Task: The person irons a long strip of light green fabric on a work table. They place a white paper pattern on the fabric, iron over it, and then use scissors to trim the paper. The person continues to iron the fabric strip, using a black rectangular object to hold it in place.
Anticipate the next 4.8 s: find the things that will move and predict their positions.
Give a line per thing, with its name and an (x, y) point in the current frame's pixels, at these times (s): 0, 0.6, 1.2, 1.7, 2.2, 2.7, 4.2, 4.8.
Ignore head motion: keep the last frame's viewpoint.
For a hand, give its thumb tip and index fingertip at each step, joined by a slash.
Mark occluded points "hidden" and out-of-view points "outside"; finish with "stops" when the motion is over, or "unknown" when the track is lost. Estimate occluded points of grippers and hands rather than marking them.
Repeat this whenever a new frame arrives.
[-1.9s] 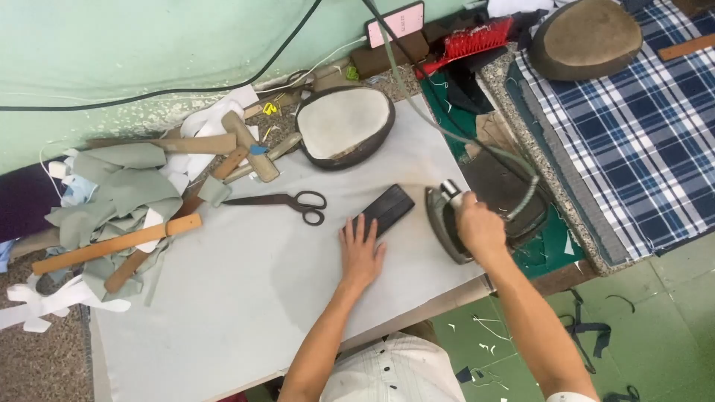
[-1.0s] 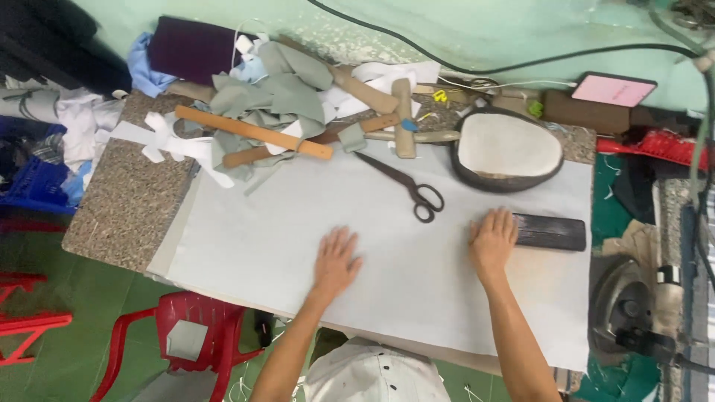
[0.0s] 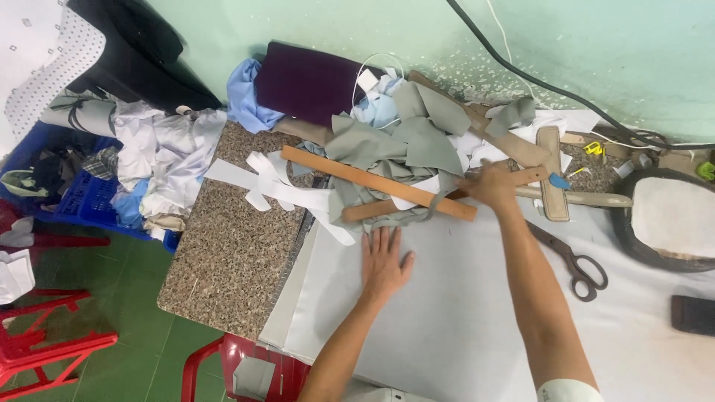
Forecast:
medium green fabric scrap: (430, 123) (524, 292) (537, 331) (555, 343) (528, 87) (523, 107) stops
large crumpled green fabric: (380, 156) (380, 156) (380, 156) (380, 156) (380, 156) (380, 156) outside (392, 306)
curved white paper strip: (419, 190) (419, 190) (419, 190) (419, 190) (419, 190) (381, 241) (331, 203) (331, 203)
light wooden ruler: (378, 183) (378, 183) (378, 183) (378, 183) (378, 183) (378, 183) (378, 183) (373, 206)
left hand: (412, 253)/(396, 229) (399, 253)/(390, 240) (528, 328)/(527, 318) (428, 306)/(420, 288) (404, 293)/(387, 268) (404, 290)/(387, 266) (411, 298)/(392, 271) (385, 347)/(382, 324)
right hand: (459, 182)/(483, 164) (578, 284)/(566, 285) (560, 370)/(571, 316) (556, 336)/(550, 317) (440, 184)/(436, 178) (377, 233)/(380, 227) outside (431, 231)/(426, 222)

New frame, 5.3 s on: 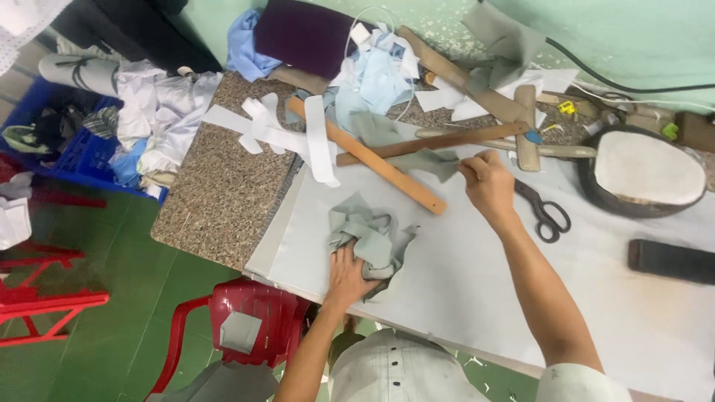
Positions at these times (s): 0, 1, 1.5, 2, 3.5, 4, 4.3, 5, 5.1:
long light green fabric strip: (419, 160) (508, 263) (434, 270) (428, 270) (462, 267) (516, 288) (499, 245) (461, 287) (462, 288)
large crumpled green fabric: (369, 238) (292, 205) stops
left hand: (380, 280)/(365, 251) (317, 248)/(298, 214) (412, 232)/(408, 208) (419, 249)/(407, 221) (459, 303)/(457, 268) (554, 285)/(577, 278) (416, 240)/(422, 232) (313, 247)/(309, 248) (305, 253)/(296, 250)
right hand: (462, 166)/(465, 166) (448, 257)/(456, 251) (425, 301)/(423, 297) (436, 278)/(437, 277) (589, 316)/(592, 317) (563, 344)/(638, 314) (640, 321)/(653, 303) (593, 360)/(595, 329) (604, 365)/(609, 334)

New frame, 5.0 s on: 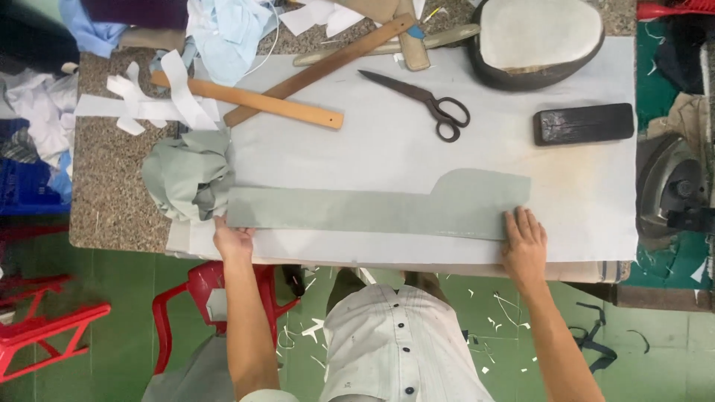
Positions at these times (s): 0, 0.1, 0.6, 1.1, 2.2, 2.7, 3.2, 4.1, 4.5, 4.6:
metal steam iron: (673, 190) (673, 190) (673, 190) (673, 190) (661, 200) (416, 228) (269, 210) (361, 209) (484, 215) (502, 215)
left hand: (218, 211)/(222, 213) (204, 219)/(200, 218) (275, 229)/(254, 211) (344, 241)/(329, 219) (468, 251)/(447, 222) (312, 221)/(293, 202) (253, 230)/(219, 223) (334, 210)/(307, 186) (365, 204)/(340, 181) (365, 203)/(340, 181)
right hand: (512, 243)/(508, 214) (520, 245)/(519, 216) (459, 240)/(472, 225) (613, 236)/(637, 225) (675, 189)/(689, 176) (397, 233)/(406, 209) (232, 217)/(251, 198) (338, 207)/(357, 204) (480, 201)/(496, 205) (505, 197)/(523, 203)

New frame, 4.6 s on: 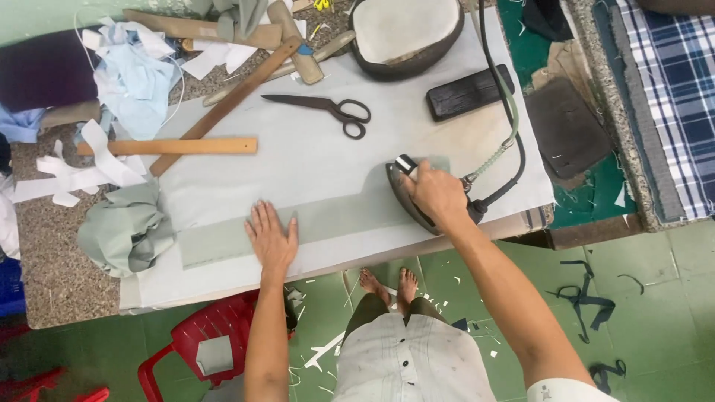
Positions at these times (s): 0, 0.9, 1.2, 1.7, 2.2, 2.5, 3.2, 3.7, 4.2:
metal steam iron: (419, 195) (437, 191) (444, 189) (456, 185) (436, 181) (433, 178) (414, 179) (468, 169) (489, 147)
white paper collar pattern: (65, 186) (65, 186) (65, 186) (65, 186) (65, 186) (45, 157) (38, 160) (35, 115) (359, 193)
curved white paper strip: (105, 154) (105, 154) (105, 154) (105, 154) (105, 154) (91, 150) (63, 148) (77, 90) (77, 90)
left hand: (295, 219)/(269, 204) (237, 215)/(208, 199) (134, 201)/(109, 196) (88, 185)/(92, 182) (110, 173)/(111, 166) (60, 155)/(57, 156) (17, 170)/(18, 177) (83, 135)/(105, 149) (317, 209)/(318, 211)
right hand: (403, 178)/(424, 179) (425, 162)/(454, 174) (433, 162)/(467, 165) (447, 156)/(481, 164) (431, 147)/(460, 163) (429, 145)/(460, 156) (405, 149)/(439, 159) (458, 140)/(487, 147) (477, 122)/(510, 122)

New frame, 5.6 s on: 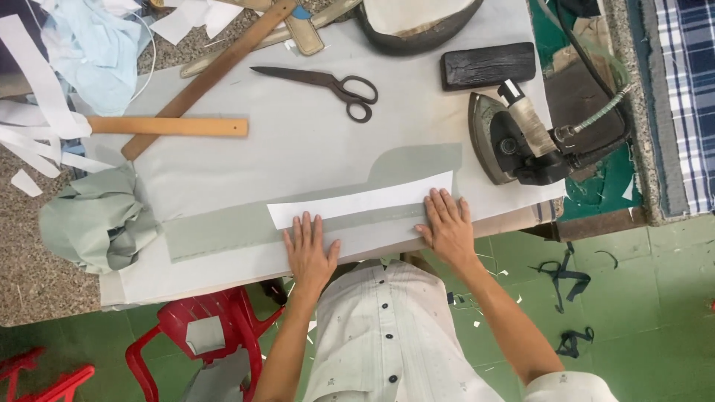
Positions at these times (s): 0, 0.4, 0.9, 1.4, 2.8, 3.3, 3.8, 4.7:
metal steam iron: (508, 140) (508, 140) (508, 140) (508, 140) (496, 184) (495, 185) (496, 184) (430, 197)
left hand: (337, 241)/(319, 217) (337, 238)/(319, 216) (245, 244)/(217, 232) (258, 244)/(227, 229) (392, 226)/(376, 196) stops
right hand: (413, 225)/(424, 198) (419, 225)/(427, 198) (407, 238)/(416, 211) (455, 200)/(465, 179) (502, 162)/(523, 164) (502, 161)/(514, 155) (498, 161)/(512, 153) (426, 178)/(447, 186)

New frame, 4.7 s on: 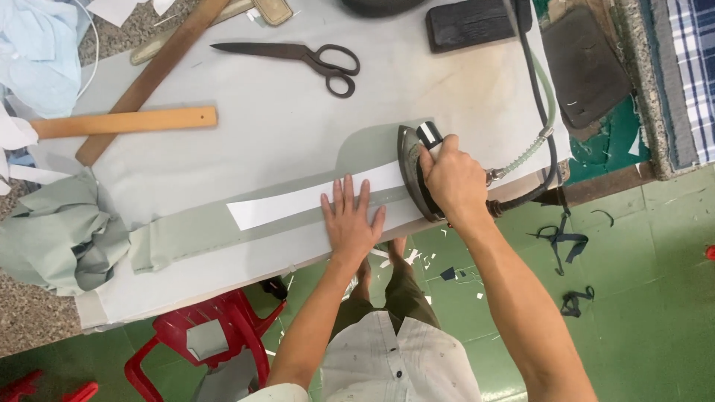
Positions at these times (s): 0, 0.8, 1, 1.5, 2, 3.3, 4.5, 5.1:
black rectangular block: (477, 22) (477, 22) (481, 20) (399, 86) (307, 130) (324, 148) (347, 200) (352, 195)
black tailor scissors: (299, 53) (299, 53) (299, 53) (299, 53) (299, 53) (290, 39) (307, 38) (307, 38)
left hand: (384, 208)/(367, 182) (432, 89)/(429, 52) (450, 69)/(461, 31) (373, 127)/(381, 102) (306, 176)/(297, 150) (304, 93)/(287, 91) (374, 214)/(372, 183) (380, 220)/(368, 182)

